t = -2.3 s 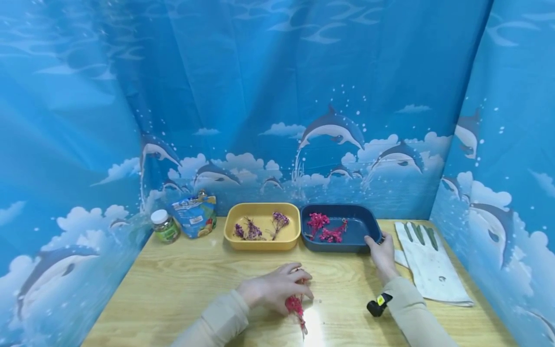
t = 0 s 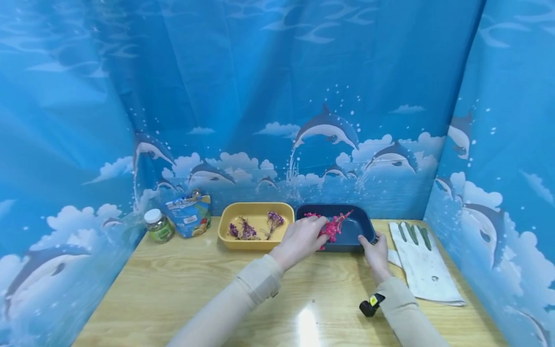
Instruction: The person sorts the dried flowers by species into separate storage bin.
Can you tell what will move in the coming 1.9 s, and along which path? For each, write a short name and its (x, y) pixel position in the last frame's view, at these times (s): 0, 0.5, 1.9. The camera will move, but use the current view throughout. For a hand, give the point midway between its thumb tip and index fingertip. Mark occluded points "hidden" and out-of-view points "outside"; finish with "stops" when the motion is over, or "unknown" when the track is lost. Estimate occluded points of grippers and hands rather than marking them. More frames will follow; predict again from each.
pink dried flower sprig: (334, 225) (338, 215) (347, 216)
left hand: (328, 231) (336, 218) (345, 222)

